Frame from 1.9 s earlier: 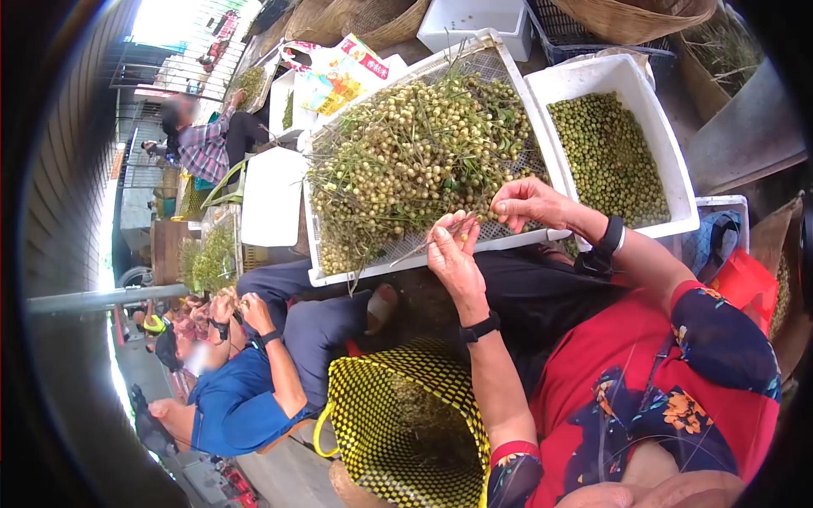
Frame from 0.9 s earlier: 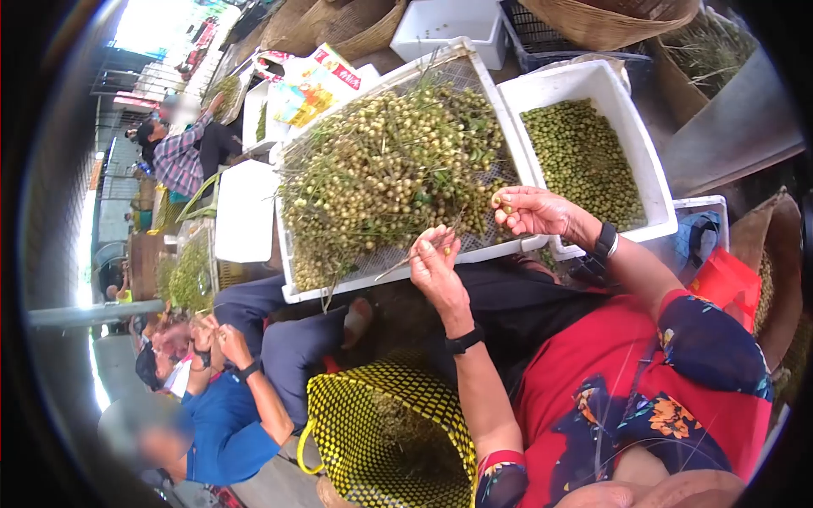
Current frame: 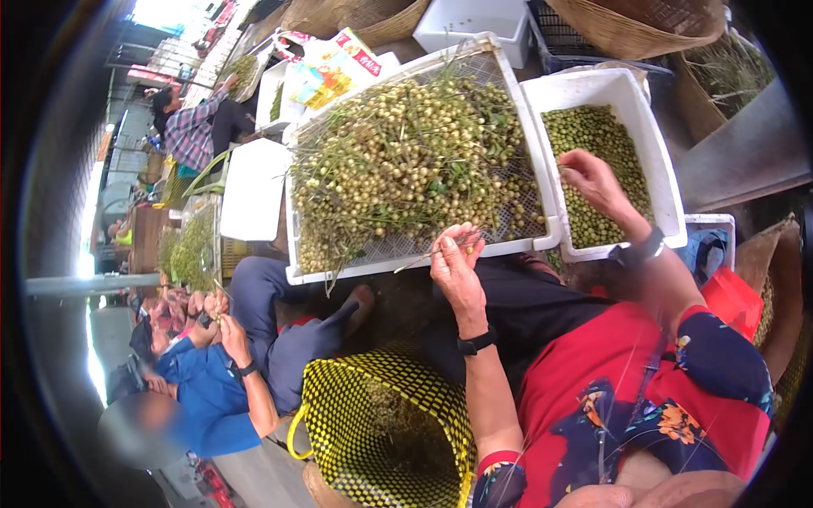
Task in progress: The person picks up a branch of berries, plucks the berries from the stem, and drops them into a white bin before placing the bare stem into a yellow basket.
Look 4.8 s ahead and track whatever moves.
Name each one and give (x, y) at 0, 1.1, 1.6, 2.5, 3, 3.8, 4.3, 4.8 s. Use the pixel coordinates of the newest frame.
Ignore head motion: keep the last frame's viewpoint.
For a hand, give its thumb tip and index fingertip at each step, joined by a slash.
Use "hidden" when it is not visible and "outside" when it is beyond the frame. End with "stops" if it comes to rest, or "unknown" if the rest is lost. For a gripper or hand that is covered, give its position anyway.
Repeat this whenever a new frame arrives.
green berry branch: hidden hidden hidden hidden (419, 229) (444, 193) (449, 224) (448, 221)
left hand: (444, 239)/(457, 228) (408, 284)/(436, 283) (417, 307)/(438, 313) (418, 308)/(416, 302) (419, 253)/(425, 246) (455, 204)/(451, 205) (425, 217)/(434, 215) (432, 221)/(439, 216)
right hand: (564, 172)/(562, 164) (440, 255)/(430, 255) (434, 345)/(431, 338) (442, 230)/(440, 214) (440, 221)/(443, 220) (463, 213)/(465, 210) (478, 181)/(473, 191) (474, 174)/(462, 190)

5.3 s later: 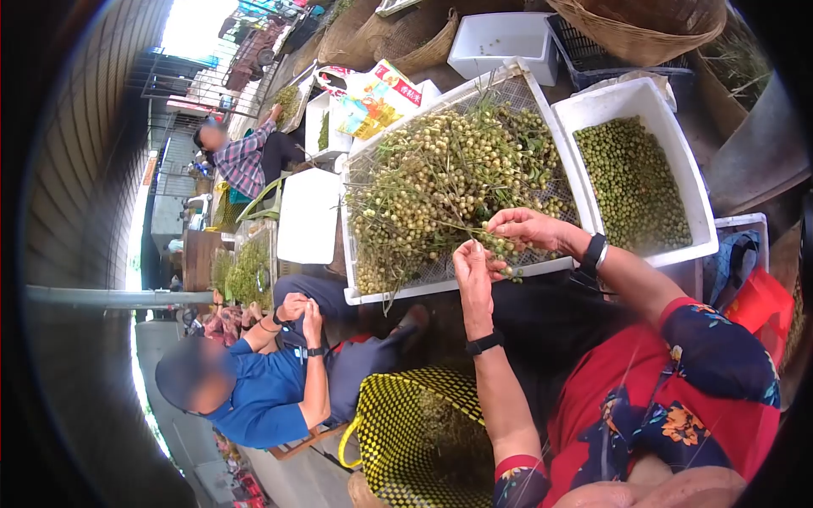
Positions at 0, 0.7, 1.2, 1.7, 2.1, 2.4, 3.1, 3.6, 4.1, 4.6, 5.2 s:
green berry branch: (486, 244) (483, 238) (510, 225) (555, 217) (505, 233) (485, 257) (452, 302) (456, 304) (475, 275) (476, 247) (484, 250)
left hand: (475, 242)/(479, 241) (477, 232)/(479, 227) (517, 226)/(517, 222) (550, 203)/(551, 204) (482, 223)/(486, 222) (469, 242)/(474, 240) (431, 298)/(440, 290) (427, 296)/(437, 293) (453, 261)/(464, 262) (454, 237)/(465, 238) (462, 239)/(474, 239)
right hand: (497, 229)/(491, 230) (498, 236)/(496, 238) (516, 234)/(507, 228) (559, 195)/(556, 195) (530, 217)/(525, 212) (515, 253)/(495, 248) (472, 286)/(464, 278) (471, 272)/(463, 276) (485, 270)/(478, 263) (508, 227)/(508, 231) (507, 235)/(505, 239)

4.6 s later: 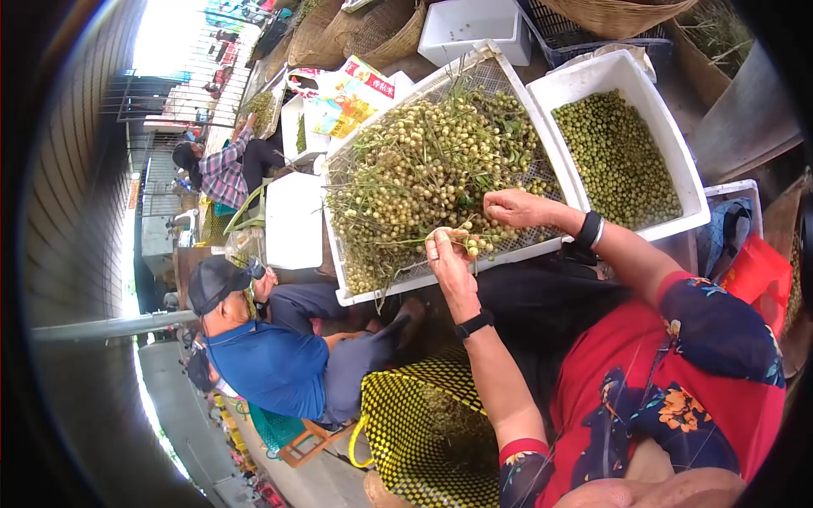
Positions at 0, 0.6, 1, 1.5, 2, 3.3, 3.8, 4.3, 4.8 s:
green berry branch: (460, 239) (468, 241) (464, 233) (478, 236) (477, 229) (464, 238) (450, 247) (448, 254) (445, 253)
left hand: (437, 230)/(447, 230) (444, 232)/(457, 231) (448, 227)/(455, 223) (472, 224)/(478, 226) (463, 221)/(471, 223) (453, 232)/(460, 232) (425, 245)/(435, 244) (427, 250)/(437, 251) (423, 256)/(433, 256)
right hand: (490, 215)/(491, 219) (490, 223)/(488, 228) (498, 230)/(498, 227) (494, 223)/(507, 232) (491, 211)/(493, 222) (504, 212)/(501, 219) (492, 214)/(483, 220) (489, 241)/(497, 249) (510, 218)/(522, 229)

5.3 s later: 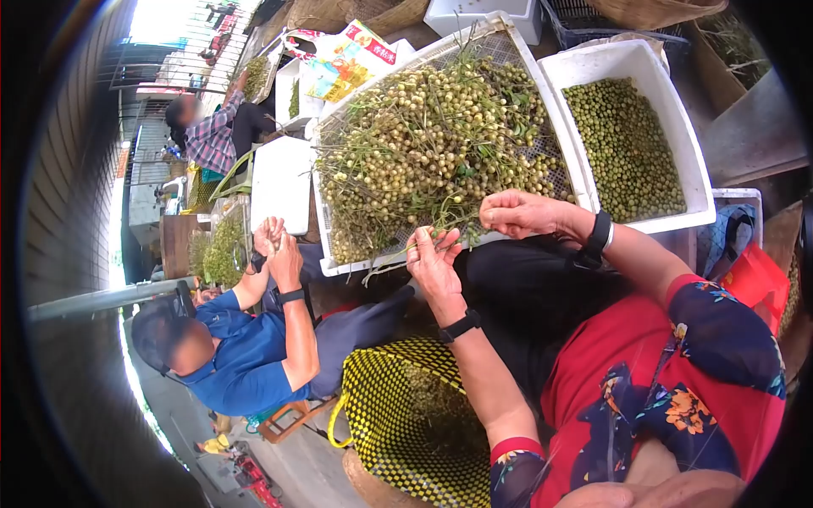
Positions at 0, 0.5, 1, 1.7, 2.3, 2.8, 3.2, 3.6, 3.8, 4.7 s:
green berry branch: (445, 230) (453, 223) (458, 225) (459, 226) (489, 205) (504, 191) (516, 185) (526, 170) (539, 165) (535, 147)
left hand: (418, 229)/(427, 228) (432, 221)/(442, 221) (442, 225)/(452, 226) (454, 214)/(462, 213) (501, 199)/(499, 197) (510, 180)/(519, 184) (511, 172)/(525, 172) (539, 160)/(538, 159) (547, 153)/(549, 153) (545, 137)/(546, 136)
right hand: (486, 215)/(488, 225) (478, 188)/(477, 199) (487, 187)/(475, 190) (478, 221)/(480, 214) (513, 208)/(516, 203) (582, 164)/(582, 169) (579, 185)/(559, 189) (560, 170)/(561, 189) (573, 162)/(572, 187) (590, 151)/(575, 162)

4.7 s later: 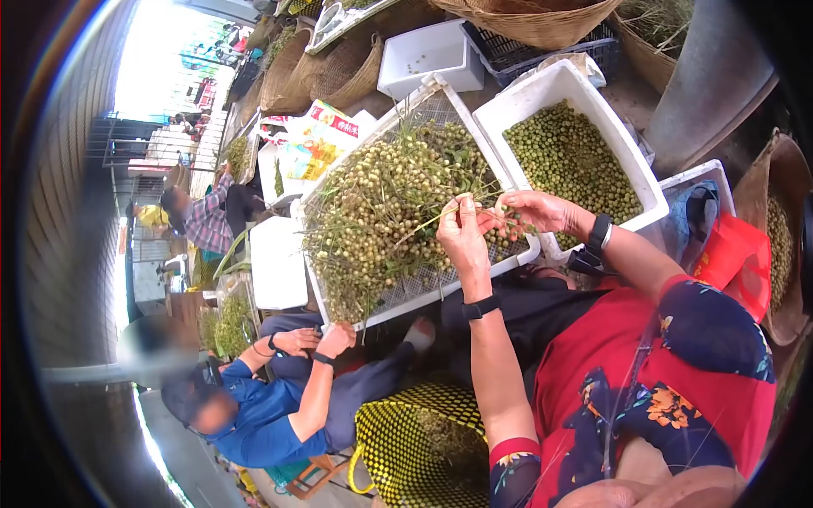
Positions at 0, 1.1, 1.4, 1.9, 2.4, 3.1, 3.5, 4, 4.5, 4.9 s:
green berry branch: (461, 207) (395, 275) (391, 351) hidden hidden hidden hidden hidden hidden hidden
handful of green berries: hidden (505, 275) (491, 284) (495, 268) (550, 214) hidden hidden (568, 187) (561, 211) (561, 195)
left hand: (465, 197)/(469, 194) (389, 277)/(391, 270) (401, 344)/(388, 346) (487, 275)/(480, 257) (538, 209)/(532, 207) (554, 189)/(546, 189) (546, 193)/(538, 189) (589, 230)/(585, 231) (550, 197)/(547, 192) (587, 230)/(582, 235)
right hand: (512, 195)/(502, 209) (498, 260)/(485, 272) (485, 260)/(461, 282) (491, 243)/(478, 257) (539, 195)/(530, 200) (553, 190)/(548, 197) (554, 194)/(553, 203) (565, 165)/(544, 175) (553, 183)/(541, 200) (557, 174)/(538, 184)

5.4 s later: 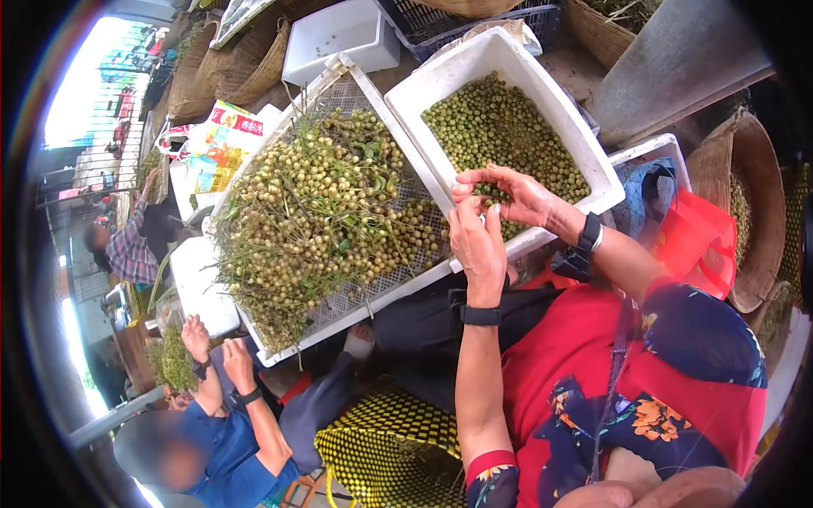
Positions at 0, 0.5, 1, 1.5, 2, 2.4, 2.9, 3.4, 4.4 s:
left hand: (493, 207)/(482, 204) (489, 204)/(485, 203) (476, 195)/(475, 200) (480, 186)/(476, 190) (482, 204)/(480, 195) (490, 185)/(482, 185) (477, 178)/(474, 185) (354, 380)/(360, 381) (390, 362)/(386, 355)
right hand: (489, 166)/(463, 179) (482, 180)/(461, 190) (490, 163)/(469, 173) (493, 163)/(477, 173) (500, 150)/(470, 167) (489, 171)/(483, 180) (489, 183)/(481, 189) (502, 168)/(490, 165) (397, 232)/(386, 217)

